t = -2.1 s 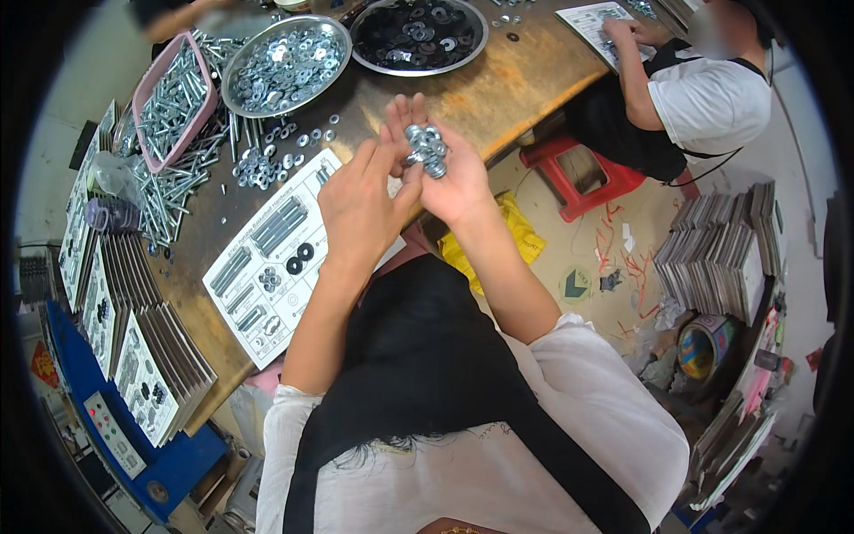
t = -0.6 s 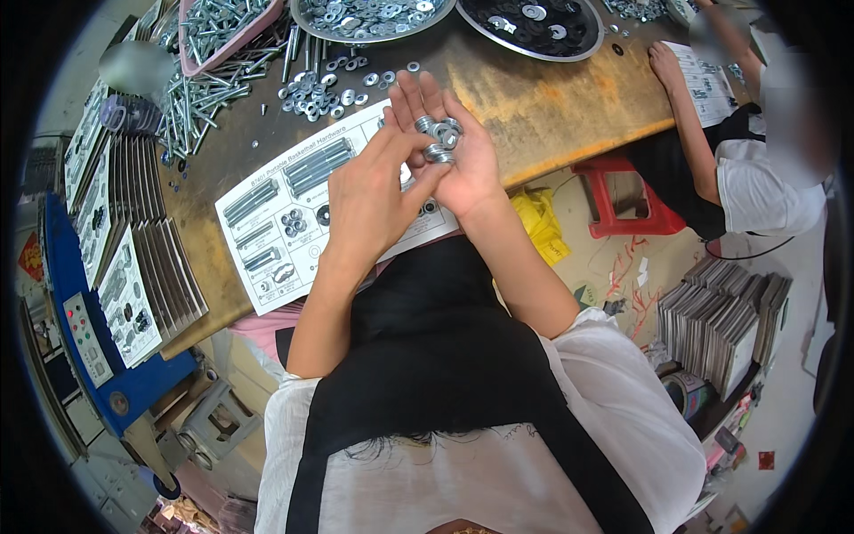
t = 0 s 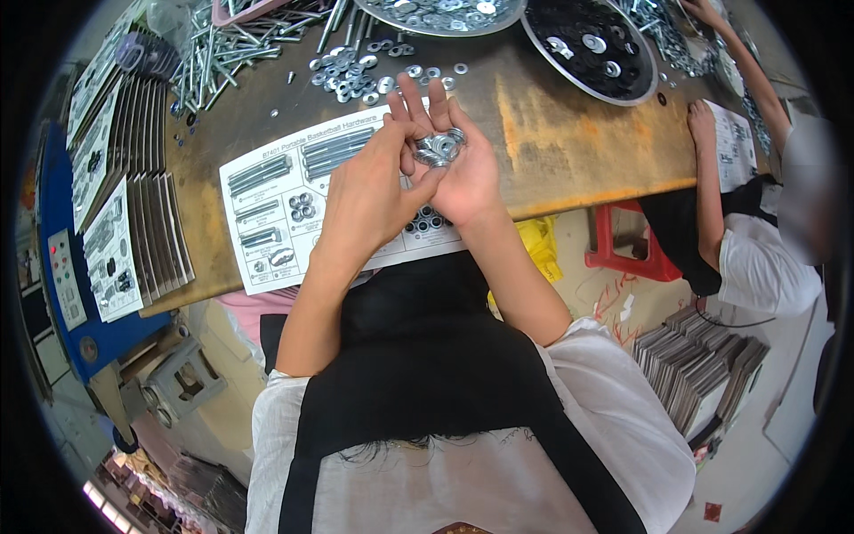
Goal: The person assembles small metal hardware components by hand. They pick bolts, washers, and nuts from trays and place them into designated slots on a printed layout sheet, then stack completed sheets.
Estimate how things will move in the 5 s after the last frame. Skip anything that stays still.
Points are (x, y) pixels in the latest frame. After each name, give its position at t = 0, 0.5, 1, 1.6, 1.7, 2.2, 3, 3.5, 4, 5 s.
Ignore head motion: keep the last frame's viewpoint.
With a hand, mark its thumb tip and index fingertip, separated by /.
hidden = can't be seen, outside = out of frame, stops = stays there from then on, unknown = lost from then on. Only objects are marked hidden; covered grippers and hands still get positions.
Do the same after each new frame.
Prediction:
handful of silver washers: (438, 148) (429, 139) (426, 142) (417, 145) (416, 146) (398, 160) (344, 275) (294, 323) (239, 272) (230, 299)
left hand: (434, 172)/(414, 138) (408, 138)/(393, 133) (423, 171)/(404, 148) (404, 155)/(383, 131) (401, 155)/(383, 129) (385, 162)/(361, 124) (340, 301)/(358, 266) (278, 351)/(297, 322) (245, 286)/(233, 268) (220, 300)/(192, 292)
right hand: (453, 102)/(436, 81) (442, 94)/(425, 72) (437, 99)/(410, 81) (427, 112)/(397, 84) (425, 113)/(394, 85) (400, 125)/(367, 100) (348, 294)/(351, 290) (300, 334)/(299, 329) (242, 281)/(243, 268) (225, 313)/(224, 287)

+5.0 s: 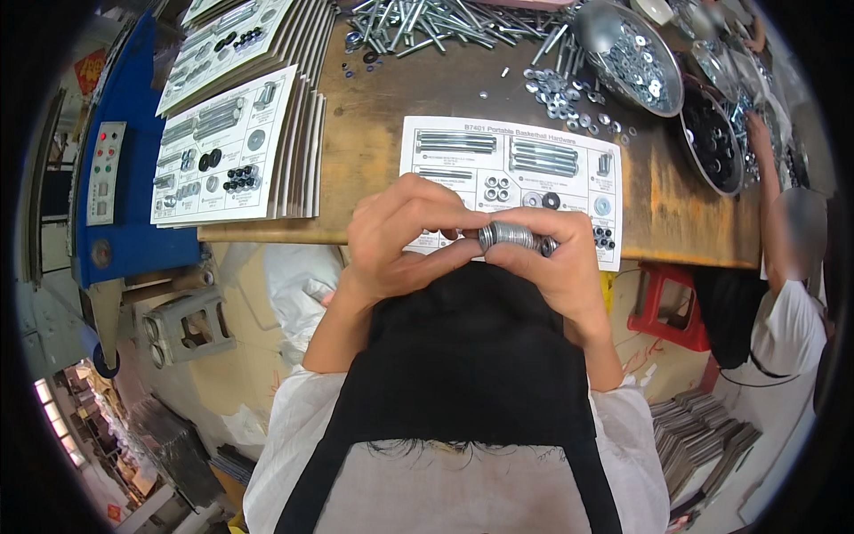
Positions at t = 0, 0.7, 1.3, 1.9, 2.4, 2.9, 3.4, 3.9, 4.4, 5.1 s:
handful of silver washers: (508, 238) (601, 233) (593, 243) (562, 279) (540, 274) (490, 312) (490, 300) (538, 286) (540, 286) (491, 329)
left hand: (474, 236)/(478, 212) (494, 216)/(499, 195) (511, 233)/(516, 217) (528, 277)/(546, 257) (501, 274)/(511, 241) (500, 232)/(503, 218) (486, 230)/(490, 225) (499, 294)/(514, 258) (514, 290)/(529, 269) (486, 234)/(489, 219)
right hand: (484, 252)/(480, 225) (586, 239)/(565, 231) (580, 249)/(563, 237) (532, 289)/(532, 259) (513, 294)/(507, 270) (473, 333)/(465, 319) (472, 322)/(466, 311) (510, 304)/(511, 280) (507, 302)/(504, 270) (468, 358)/(458, 337)

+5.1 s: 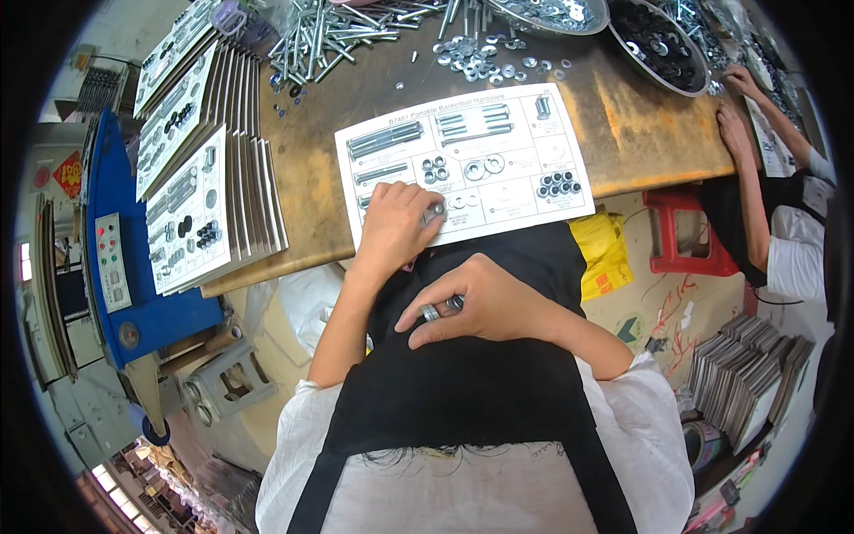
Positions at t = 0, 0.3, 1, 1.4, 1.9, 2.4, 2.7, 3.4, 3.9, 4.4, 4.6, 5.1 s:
handful of silver washers: (436, 310) (439, 300) (436, 297) (461, 274) (464, 279) (460, 262) (461, 263) (447, 308) (473, 252) hidden hidden hidden
left hand: (437, 217)/(436, 201) (442, 211)/(441, 198) (430, 221)/(435, 212) (430, 288)/(428, 254) (454, 288)/(446, 261) (453, 277)/(450, 246) (453, 271)/(453, 243) (432, 216)/(430, 200) (396, 212)/(393, 183) (347, 245)/(344, 231) (343, 241)/(341, 227) (364, 237)/(353, 200)
right hand: (417, 344)/(405, 324) (419, 334)/(409, 317) (418, 328)/(410, 315) (429, 308)/(428, 276) (426, 316)/(431, 278) (435, 283)/(427, 265) (436, 278)/(426, 264) (421, 338)/(436, 336) (449, 219)/(430, 230) (572, 136)/(565, 125) (568, 120)/(556, 118) (576, 113)/(567, 119)

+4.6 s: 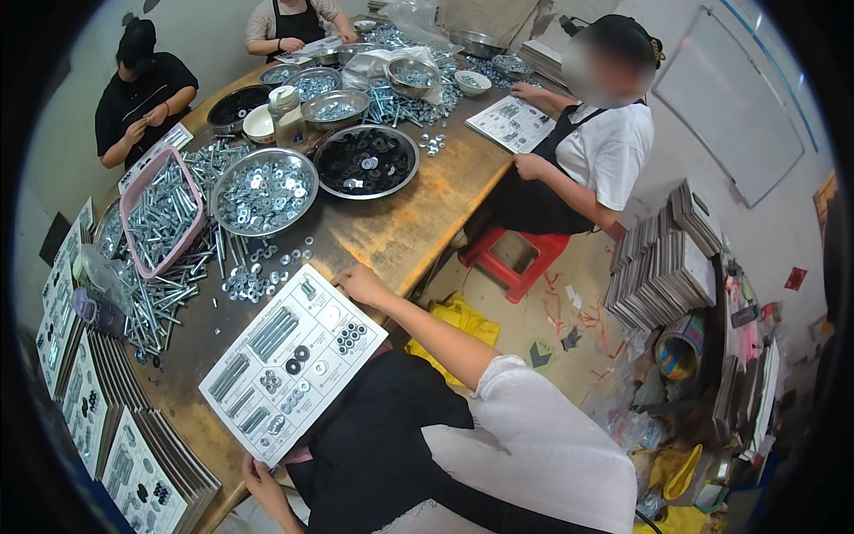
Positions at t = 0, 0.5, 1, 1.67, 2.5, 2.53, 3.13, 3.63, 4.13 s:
printed hardware layout sheet with parts: (294, 363) (287, 357) (195, 394) (142, 482) (137, 490) stops
printed hardware layout sheet, partly filled: (511, 124) (511, 124) (511, 124) (511, 124) (511, 124) (511, 124) (450, 208) (443, 208) (430, 236)
left hand: (256, 463)/(248, 453) (264, 452)/(240, 430) (189, 506)/(163, 481) unknown
right hand: (335, 279)/(329, 283) (338, 269)/(337, 277) (234, 242)/(246, 251) (140, 420)/(145, 424) (155, 409)/(160, 421) (159, 408)/(163, 420) (507, 208)/(503, 205) (489, 213)/(492, 222) (476, 243)/(483, 254)

